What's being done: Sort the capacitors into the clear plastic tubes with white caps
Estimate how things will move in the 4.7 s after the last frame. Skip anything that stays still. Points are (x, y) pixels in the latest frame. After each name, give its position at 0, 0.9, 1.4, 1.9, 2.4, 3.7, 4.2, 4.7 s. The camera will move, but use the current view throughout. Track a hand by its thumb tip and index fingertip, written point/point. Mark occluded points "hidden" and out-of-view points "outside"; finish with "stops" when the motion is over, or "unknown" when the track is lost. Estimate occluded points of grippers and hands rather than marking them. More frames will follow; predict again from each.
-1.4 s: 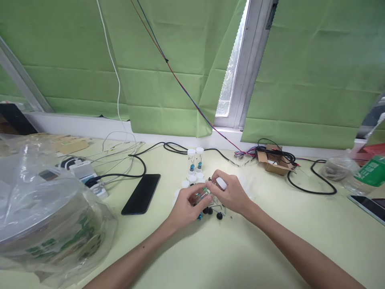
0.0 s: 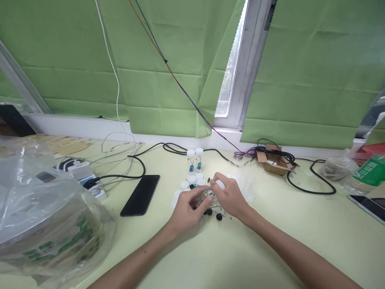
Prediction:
clear white-capped tube with green capacitor: (214, 190) (214, 163) (209, 163) stops
black smartphone: (141, 195) (141, 195) (141, 195) (141, 195) (135, 195) (181, 186) (188, 190) (189, 203)
left hand: (211, 198)/(212, 190) (202, 190)/(205, 193) (212, 205)/(215, 212) (214, 207)/(216, 214) (166, 185)/(162, 178) (182, 201)/(173, 180) (193, 203)/(181, 182) (197, 205)/(186, 192)
right hand: (212, 181)/(215, 189) (212, 156)/(214, 153) (205, 157)/(209, 154) (206, 161)/(213, 146) (192, 229)/(187, 234) (196, 191)/(197, 173) (194, 197)/(191, 176) (196, 187)/(191, 181)

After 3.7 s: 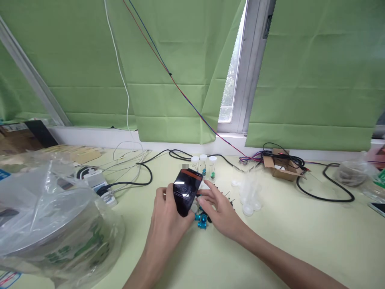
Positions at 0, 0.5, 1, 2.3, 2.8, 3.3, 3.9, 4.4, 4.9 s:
black smartphone: (186, 193) (193, 197) (194, 210) (193, 211) (187, 211) (158, 203) (155, 203) (151, 205) (151, 205)
left hand: (187, 207)/(179, 187) (198, 209)/(186, 189) (202, 212)/(191, 198) (190, 203)/(189, 199) (190, 221)/(187, 205) (163, 210)/(157, 203) (158, 208)/(152, 194) (198, 184)/(201, 182) (200, 194)/(201, 200)
right hand: (201, 198)/(201, 179) (198, 204)/(196, 183) (201, 194)/(196, 187) (201, 196)/(196, 189) (197, 199)/(195, 189) (198, 200)/(198, 198) (198, 203)/(195, 203) (215, 182)/(212, 183) (215, 206)/(215, 210)

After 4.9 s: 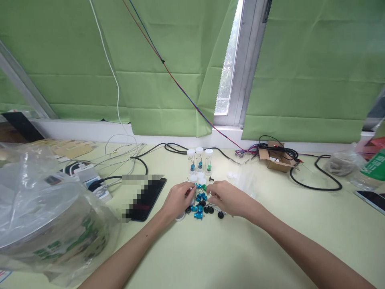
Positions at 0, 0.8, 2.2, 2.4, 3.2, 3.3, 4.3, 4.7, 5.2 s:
left hand: (195, 187)/(196, 192) (203, 211)/(207, 211) (199, 186)/(200, 187) (197, 182)/(200, 188) (198, 182)/(197, 195) (198, 182)/(197, 195) (199, 184)/(201, 186) (201, 187)/(202, 187) (203, 188)/(204, 190)
right hand: (210, 198)/(210, 201) (216, 205)/(215, 210) (210, 199)/(209, 202) (207, 207)/(204, 208) (208, 209)/(204, 212) (208, 210)/(204, 212) (219, 189)/(209, 186) (220, 190)/(210, 188) (217, 186)/(212, 190)

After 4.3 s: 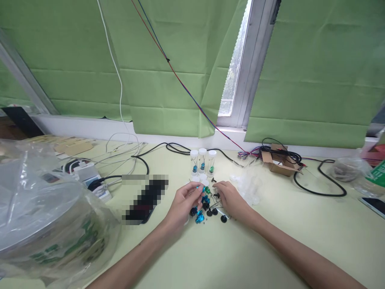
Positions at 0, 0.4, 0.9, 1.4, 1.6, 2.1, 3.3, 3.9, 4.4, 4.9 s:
left hand: (204, 186)/(205, 188) (205, 189)/(206, 190) (207, 191)/(207, 193) (208, 191)/(208, 193) (209, 192)/(208, 192) (207, 191)/(206, 190) (205, 188)/(203, 187) (203, 185)/(202, 186) (202, 186)/(200, 183) (203, 188)/(201, 185)
right hand: (222, 192)/(212, 188) (223, 193)/(213, 190) (220, 189)/(215, 193) (220, 189)/(216, 193) (221, 189)/(217, 194) (222, 190)/(218, 194) (217, 195)/(214, 198) (213, 193)/(211, 196) (198, 222)/(197, 211) (202, 219)/(201, 213)

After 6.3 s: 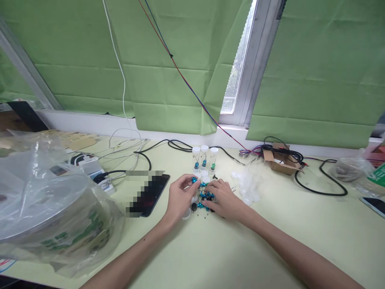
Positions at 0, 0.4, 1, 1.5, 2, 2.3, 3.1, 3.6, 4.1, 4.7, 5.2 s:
blue disc capacitor: (194, 180) (193, 181) (194, 181) (194, 180) (195, 181) (198, 186) (199, 186) (201, 187) (202, 188) (202, 190) (203, 192)
blue disc capacitor: hidden (202, 194) (202, 193) (202, 194) (203, 185) (202, 184) (202, 185) (203, 187) (204, 189) (203, 193) (205, 194)
left hand: (202, 180)/(198, 180) (202, 180)/(198, 181) (202, 180)/(198, 181) (202, 181)/(198, 182) (202, 182)/(199, 180) (206, 186)/(205, 183) (207, 187)/(206, 185) (209, 188)/(207, 185) (208, 183)/(208, 190) (207, 181)/(206, 187) (207, 182)/(207, 191)
right hand: (204, 201)/(203, 195) (206, 186)/(205, 191) (209, 187)/(206, 192) (209, 184)/(206, 190) (215, 168)/(215, 171) (216, 169)/(216, 174) (214, 172)/(214, 177) (214, 174)/(215, 179) (213, 176)/(210, 178) (209, 210)/(205, 211) (206, 215)/(206, 219)

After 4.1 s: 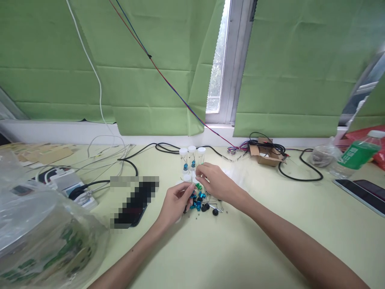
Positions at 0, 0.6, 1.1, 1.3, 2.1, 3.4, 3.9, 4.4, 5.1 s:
blue disc capacitor: (191, 190) (190, 193) (192, 194) (194, 196) (196, 199) (203, 207) (203, 206) (201, 203) (196, 199)
blue disc capacitor: (193, 191) (192, 196) (194, 197) (195, 198) (198, 201) (204, 210) (204, 208) (202, 206) (198, 201)
left hand: (196, 185)/(197, 192) (195, 183)/(195, 189) (195, 184)/(196, 193) (195, 185)/(197, 196) (199, 186)/(201, 197) (205, 194)/(207, 204) (204, 193)/(207, 204) (202, 190)/(206, 202) (198, 187)/(200, 196)
right hand: (201, 177)/(198, 179) (199, 212)/(196, 213) (197, 217)/(197, 221) (198, 215)/(198, 222) (210, 201)/(206, 204) (208, 200)/(205, 204) (211, 197)/(207, 202) (214, 196)/(210, 201) (213, 195)/(210, 200)

